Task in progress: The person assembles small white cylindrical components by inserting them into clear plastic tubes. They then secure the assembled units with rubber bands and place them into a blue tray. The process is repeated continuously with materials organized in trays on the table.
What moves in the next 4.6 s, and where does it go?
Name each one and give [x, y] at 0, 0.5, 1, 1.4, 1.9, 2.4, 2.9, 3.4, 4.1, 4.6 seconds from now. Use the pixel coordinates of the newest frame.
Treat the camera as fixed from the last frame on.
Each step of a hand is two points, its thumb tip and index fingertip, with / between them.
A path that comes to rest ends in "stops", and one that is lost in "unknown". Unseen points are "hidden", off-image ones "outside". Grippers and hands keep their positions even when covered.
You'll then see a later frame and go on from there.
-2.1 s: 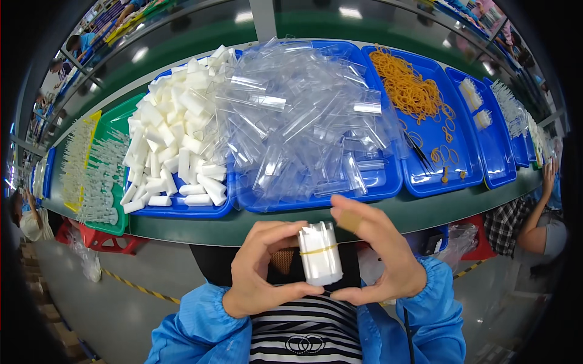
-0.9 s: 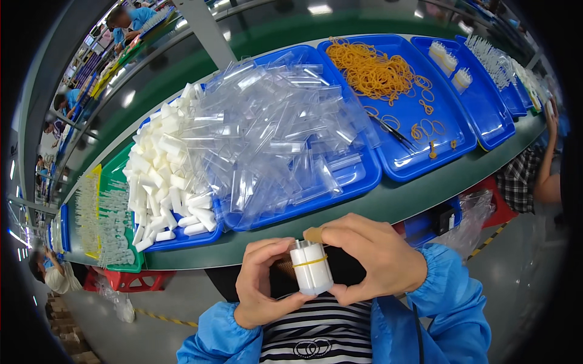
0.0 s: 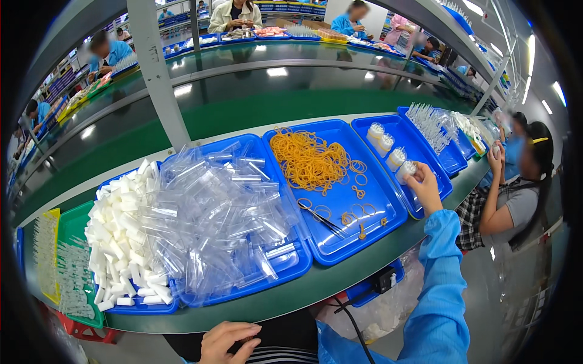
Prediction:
white pronged plastic holder: hidden hidden [80, 263] [70, 280] [153, 335] [187, 344] [175, 335] [141, 312] [156, 307] [149, 311]
white foam cylinder: hidden hidden hidden hidden [127, 303] [166, 310] [171, 344] [143, 305] [162, 301] hidden
white foam cylinder: hidden hidden hidden hidden hidden hidden hidden hidden [126, 278] [132, 299]
left hand: [255, 340]/[257, 330] [125, 328]/[122, 327] [89, 275]/[84, 265] [83, 293]/[73, 288] [167, 349]/[153, 348] [196, 361]/[187, 356] [184, 351]/[168, 346] [152, 324]/[138, 321] [168, 329]/[155, 318] [154, 324]/[134, 316]
right hand: [404, 176]/[411, 162] [415, 193]/[415, 174] [232, 324]/[209, 322] [135, 295]/[124, 288] [130, 301]/[117, 286] [169, 306]/[165, 294] [181, 338]/[159, 329] [115, 255]/[106, 243] [125, 275]/[127, 259] [131, 302]/[126, 282]

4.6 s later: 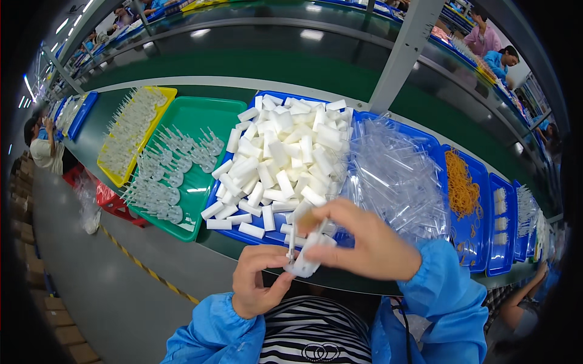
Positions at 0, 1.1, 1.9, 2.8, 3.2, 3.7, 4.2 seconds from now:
white pronged plastic holder: [301, 255] [300, 252] [303, 250] [297, 255] [274, 228] [296, 249] [300, 249]
white foam cylinder: hidden [304, 216] [312, 235] [299, 249] hidden hidden hidden
white foam cylinder: hidden hidden hidden hidden hidden [305, 194] [306, 241]
left hand: [293, 268]/[282, 257] [290, 275]/[303, 267] [295, 275]/[307, 270] [295, 270]/[281, 260] [276, 249]/[271, 241] [287, 274]/[298, 266] [291, 267]/[287, 260]
right hand: [310, 248]/[310, 223] [308, 220]/[304, 202] [325, 235]/[316, 218] [310, 251]/[299, 231] [283, 158]/[283, 142] [310, 190]/[309, 172] [321, 249]/[318, 229]

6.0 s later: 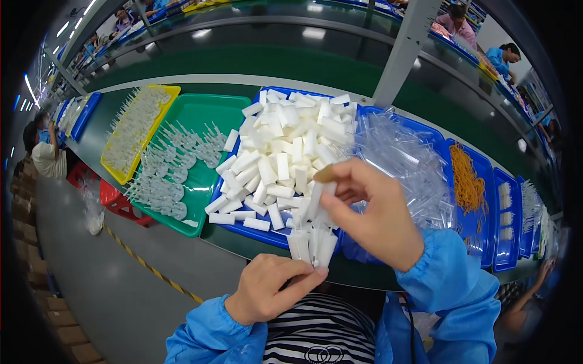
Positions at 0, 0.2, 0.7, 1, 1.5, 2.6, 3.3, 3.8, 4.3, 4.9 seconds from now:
white pronged plastic holder: [312, 249] [310, 248] [333, 261] [357, 275] [388, 282] [390, 287] [398, 281] [397, 280] [407, 284] [398, 286]
white foam cylinder: [318, 200] [322, 238] hidden hidden hidden hidden hidden hidden hidden hidden
clear plastic tube: hidden hidden hidden [421, 245] [421, 245] [418, 243] [431, 278] [423, 282] [416, 290] [403, 297]
left hand: [302, 282]/[319, 268] [303, 281]/[319, 267] [324, 289]/[317, 245] [336, 302]/[350, 267] [384, 298]/[394, 274] [386, 303]/[395, 283] [397, 294]/[406, 275] [394, 295]/[406, 277] [394, 304]/[394, 288] [389, 301]/[397, 282]
right hand: [324, 204]/[319, 187] [328, 239]/[325, 219] [346, 274]/[345, 245] [361, 291]/[369, 271] [414, 290]/[423, 272] [416, 254]/[427, 246] [424, 283]/[442, 260] [419, 285]/[431, 275] [418, 292]/[430, 272] [413, 297]/[422, 280]

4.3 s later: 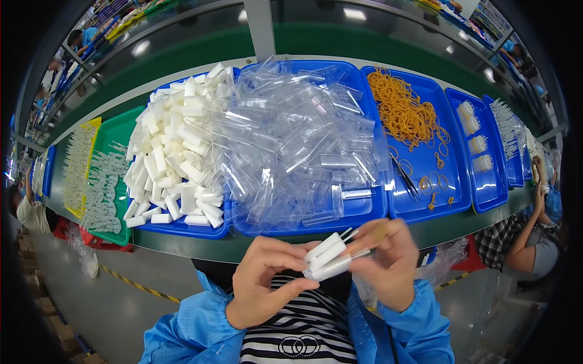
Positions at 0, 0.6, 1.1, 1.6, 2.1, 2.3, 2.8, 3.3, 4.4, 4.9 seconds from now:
white pronged plastic holder: [326, 258] [319, 261] [317, 255] [320, 251] [318, 249] [319, 250] [329, 252] [331, 260] [322, 265] [319, 258]
clear plastic tube: [339, 265] [328, 274] hidden hidden hidden hidden hidden hidden hidden hidden
clear plastic tube: hidden hidden [361, 191] [355, 246] [348, 251] [341, 256] [342, 263] [339, 272] hidden hidden
left hand: [315, 285]/[304, 265] [310, 280]/[316, 256] [310, 269]/[318, 247] [312, 268]/[319, 249] [318, 263]/[321, 246] [319, 266]/[324, 246] [314, 279]/[302, 261] [313, 290]/[302, 258] [316, 283]/[322, 263] [312, 275]/[315, 256]
right hand: [345, 267]/[361, 238] [343, 273]/[346, 250] [377, 203]/[379, 186] [349, 258]/[351, 234] [344, 258]/[353, 238] [346, 260]/[355, 237] [344, 269]/[363, 239] [338, 283]/[358, 251] [345, 238]/[344, 219] [370, 223]/[383, 184]

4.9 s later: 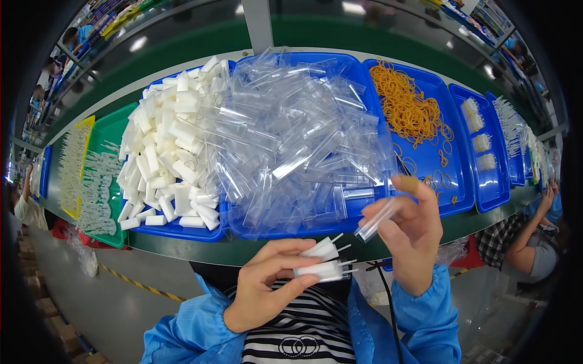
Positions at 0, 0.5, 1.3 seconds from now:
clear plastic tube: [377, 220] [356, 256] [356, 256]
left hand: [313, 278]/[316, 259] [314, 271]/[316, 254] [324, 269]/[323, 252]
right hand: [375, 225]/[389, 185] [348, 262]/[374, 235] [350, 267]/[376, 244]

